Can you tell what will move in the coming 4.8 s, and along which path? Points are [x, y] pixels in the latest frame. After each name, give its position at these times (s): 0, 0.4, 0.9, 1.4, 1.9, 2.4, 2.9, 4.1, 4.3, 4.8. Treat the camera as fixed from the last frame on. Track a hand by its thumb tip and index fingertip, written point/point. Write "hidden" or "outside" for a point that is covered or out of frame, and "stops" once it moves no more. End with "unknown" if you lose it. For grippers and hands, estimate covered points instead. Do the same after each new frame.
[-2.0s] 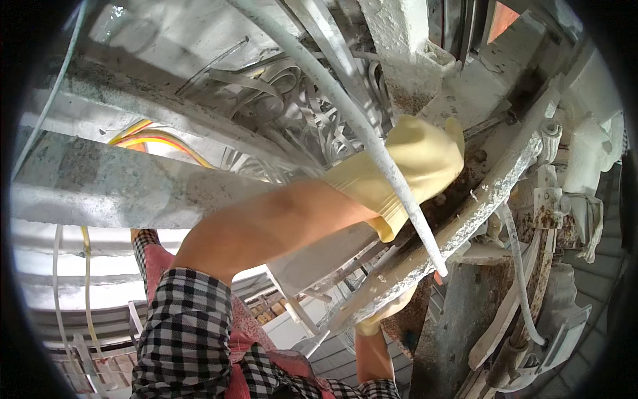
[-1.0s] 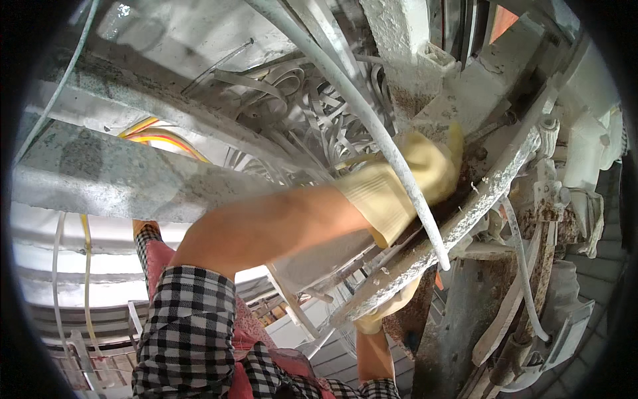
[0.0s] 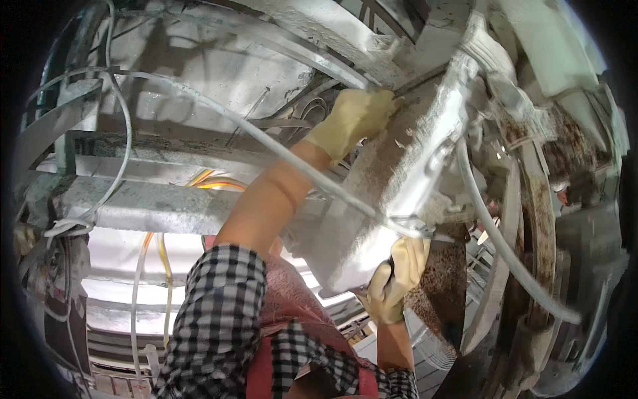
metal offset ring wrench: [407, 88] [359, 120] [285, 177] [242, 330] [316, 291] [281, 312] [252, 328] [247, 310] [257, 298] [234, 284]
left hand: [394, 110]/[381, 111] [392, 92]/[383, 93] [289, 199]/[300, 203] [252, 334]/[258, 315] [179, 335]/[173, 324] [133, 355]/[133, 352] [108, 350]/[100, 344] [119, 333]/[112, 328] [146, 333]/[142, 327] [155, 331]/[155, 328]
right hand: [389, 256]/[390, 251] [388, 249]/[401, 222] [383, 247]/[397, 223] [325, 277]/[325, 250] [315, 302]/[310, 298] [286, 303]/[297, 306] [245, 335]/[258, 329] [237, 312]/[248, 304] [254, 306]/[263, 301] [234, 296]/[247, 298]

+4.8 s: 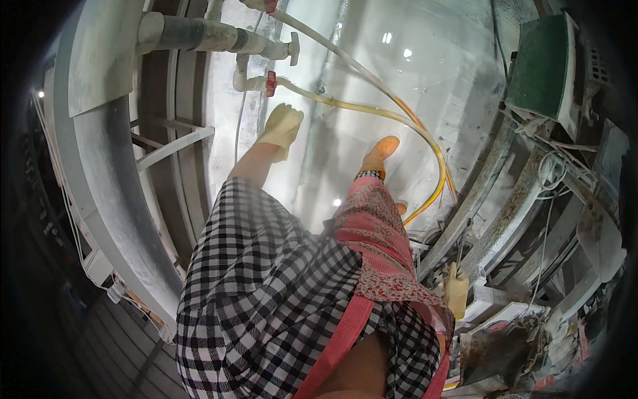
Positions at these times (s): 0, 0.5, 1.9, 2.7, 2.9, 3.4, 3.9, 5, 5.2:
metal offset ring wrench: [459, 259] [459, 271] [472, 193] [299, 85] [302, 85] [299, 87] [297, 91] [457, 267] [452, 257]
red valve handle of yellow hose: [271, 84] hidden [292, 81] [297, 81] hidden hidden hidden hidden hidden
left hand: [291, 120]/[293, 119] [270, 90]/[270, 88] [305, 99]/[304, 91] [279, 83]/[286, 80] [285, 85]/[290, 82] [286, 83]/[292, 77] [289, 95]/[294, 88] [265, 61]/[267, 52] [260, 63]/[262, 55]
right hand: [452, 262]/[445, 271] [454, 271]/[446, 281] [462, 194]/[456, 198] [300, 90]/[302, 80] [304, 94]/[303, 84] [308, 88]/[303, 79] [306, 95]/[303, 82] [453, 263]/[451, 267] [447, 262]/[442, 264]

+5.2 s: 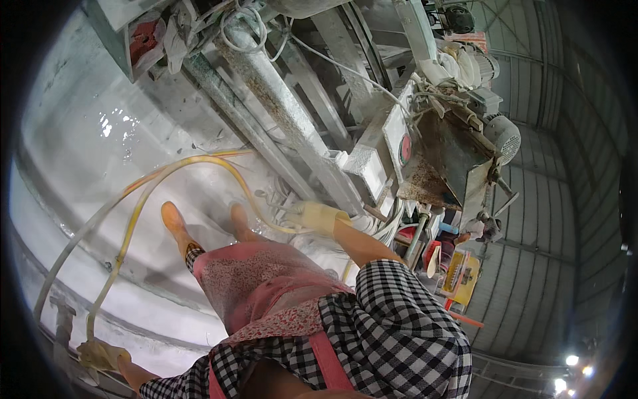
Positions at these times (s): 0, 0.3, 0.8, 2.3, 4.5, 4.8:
metal offset ring wrench: [284, 207] [286, 210] [282, 203] [233, 171] [294, 211] [298, 201]
left hand: [90, 342]/[84, 337] [89, 340]/[83, 334] [85, 329]/[79, 323] [50, 280]/[42, 279] [165, 192]/[162, 190] [169, 179]/[167, 180]
right hand: [286, 218]/[290, 219] [288, 221]/[289, 219] [287, 212]/[292, 213] [234, 184]/[240, 184] [293, 210]/[293, 222] [296, 199]/[295, 211]

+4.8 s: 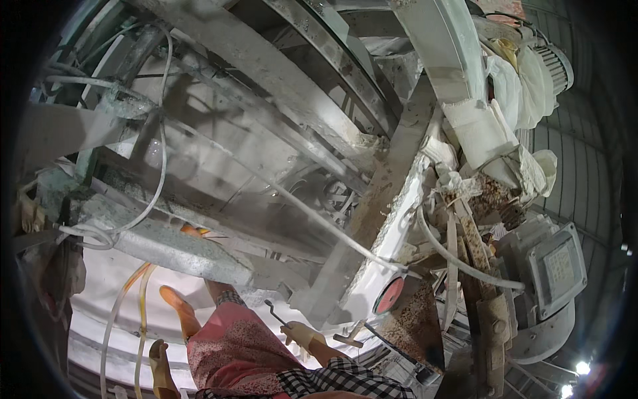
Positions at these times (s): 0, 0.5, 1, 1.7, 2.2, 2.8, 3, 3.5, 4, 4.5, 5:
metal offset ring wrench: [284, 323] [285, 322] [286, 322] [289, 322] [284, 318] [269, 315] [264, 314] [271, 323] [279, 331] [287, 340] [296, 344]
left hand: [159, 339]/[157, 333] [166, 349]/[165, 344] [161, 347]/[161, 344] [162, 346]/[162, 342] [157, 350]/[156, 345] [131, 339]/[129, 334] [126, 361]/[122, 352] [129, 379]/[127, 372] outside [93, 378]/[87, 376] [99, 382]/[94, 379]
right hand: [280, 327]/[283, 332] [280, 324]/[282, 330] [282, 323]/[284, 330] [284, 327]/[286, 335] [279, 318]/[278, 325] [263, 319]/[265, 320] [260, 319]/[260, 315] [271, 315]/[278, 318] [275, 320]/[280, 325] [281, 346]/[289, 339] [287, 350]/[294, 343]

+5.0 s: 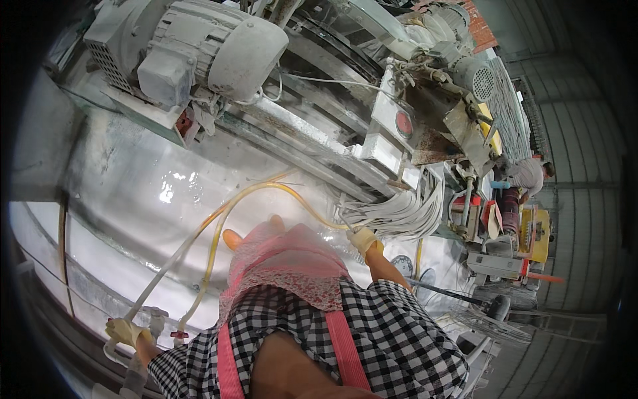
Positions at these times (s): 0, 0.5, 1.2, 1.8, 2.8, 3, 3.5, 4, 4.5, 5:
metal offset ring wrench: [352, 229] [353, 233] [362, 244] [390, 276] [395, 262] [401, 259] [379, 286] [376, 278] [383, 242] [413, 230]
long dark flat bar: hidden hidden hidden [424, 160] [424, 160] [424, 160] [424, 160] [424, 160] [367, 55] [393, 111]
left hand: [121, 311]/[115, 309] [129, 324]/[124, 323] [188, 237]/[188, 235] [344, 184]/[333, 185] [410, 142]/[411, 138] [407, 122]/[410, 122] [421, 163]/[425, 165] [419, 155]/[421, 156] [368, 63]/[365, 57] [404, 123]/[402, 119]
right hand: [345, 233]/[351, 234] [348, 238]/[353, 241] [360, 247]/[357, 257] [385, 277]/[379, 281] [390, 263]/[388, 272] [400, 257]/[392, 264] [377, 283]/[369, 287] [375, 276]/[368, 278] [382, 240]/[374, 244] [413, 229]/[405, 231]

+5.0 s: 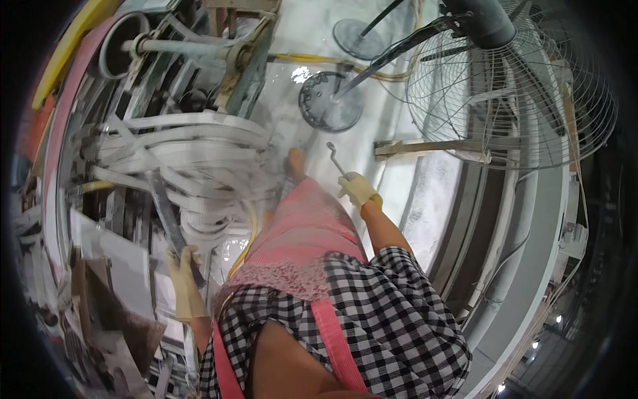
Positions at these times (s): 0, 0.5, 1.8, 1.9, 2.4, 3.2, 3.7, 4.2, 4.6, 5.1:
metal offset ring wrench: [343, 173] [348, 131] [391, 53] [394, 55] [374, 82] [328, 142] [335, 265] [328, 228] [270, 162] [183, 66]
long dark flat bar: [171, 224] [198, 167] [112, 52] [105, 59] [74, 121] [144, 244] [229, 382] [216, 345] [163, 328] [116, 304]
left hand: [190, 249]/[183, 243] [227, 207]/[216, 191] outside outside [123, 18]/[125, 6] [180, 324]/[169, 308] outside outside [201, 374]/[187, 374] [109, 304]/[113, 306]
right hand: [342, 179]/[341, 182] [339, 138]/[339, 145] [388, 57]/[385, 63] [389, 61]/[390, 67] [368, 90]/[366, 94] [312, 146]/[309, 145] [330, 268]/[332, 266] [325, 241]/[325, 232] [269, 175]/[266, 176] [183, 76]/[186, 84]

